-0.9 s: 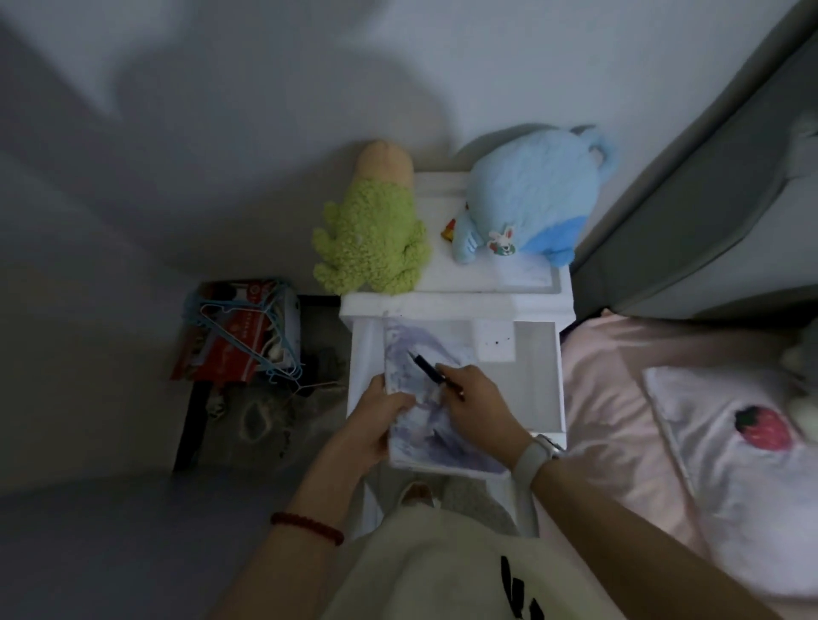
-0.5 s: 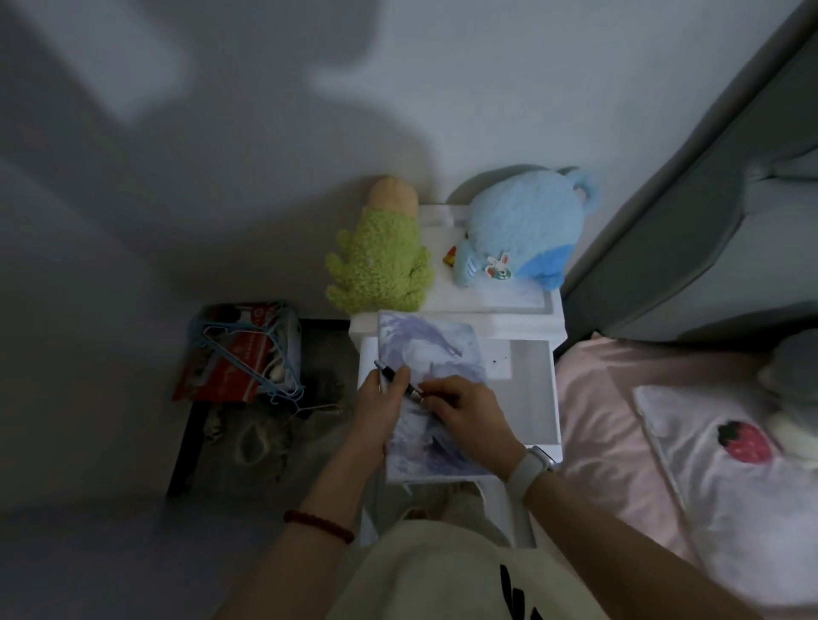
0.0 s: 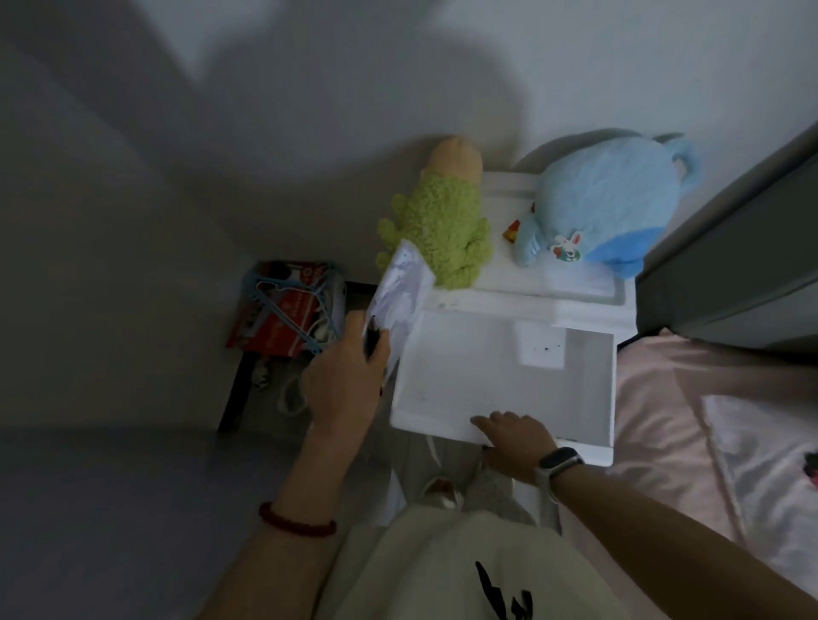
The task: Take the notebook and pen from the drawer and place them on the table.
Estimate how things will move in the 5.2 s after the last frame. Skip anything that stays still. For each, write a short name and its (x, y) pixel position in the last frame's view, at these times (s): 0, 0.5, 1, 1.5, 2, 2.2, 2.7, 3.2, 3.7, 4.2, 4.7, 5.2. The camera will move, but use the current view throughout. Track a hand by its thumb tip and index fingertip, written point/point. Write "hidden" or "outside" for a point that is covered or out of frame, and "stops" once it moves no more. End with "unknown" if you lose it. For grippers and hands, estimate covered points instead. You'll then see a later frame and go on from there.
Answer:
purple illustrated notebook: (399, 307) (401, 293) (471, 348) outside hidden hidden hidden hidden hidden hidden hidden hidden
black pen: (371, 340) (378, 326) (455, 372) outside hidden hidden hidden hidden hidden hidden hidden hidden
white plastic drawer: (505, 384) (511, 345) (534, 355) (534, 355) hidden hidden hidden hidden hidden hidden hidden hidden
left hand: (384, 324)/(365, 321) (390, 312)/(372, 312) (452, 327)/(443, 344) outside unknown
right hand: (478, 442)/(471, 410) (515, 366)/(503, 312) (526, 343)/(507, 357) outside unknown

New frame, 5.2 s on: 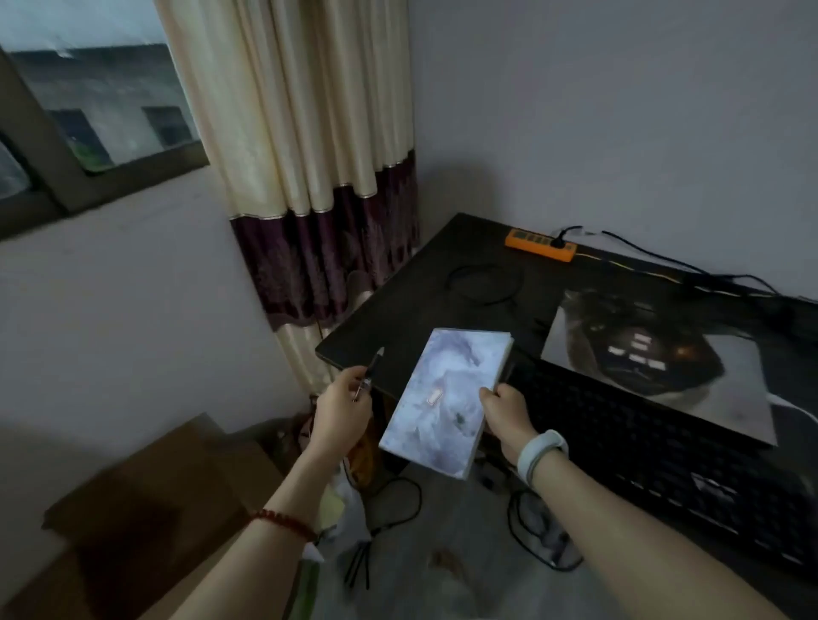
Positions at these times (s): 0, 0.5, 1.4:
purple illustrated notebook: (449, 400) (416, 332) (412, 334)
black pen: (367, 375) (383, 320) (445, 349)
left hand: (365, 383)/(364, 363) (385, 327)/(382, 320) (417, 369)/(413, 325)
right hand: (481, 392)/(478, 400) (437, 334)/(434, 344) (449, 343)/(456, 338)

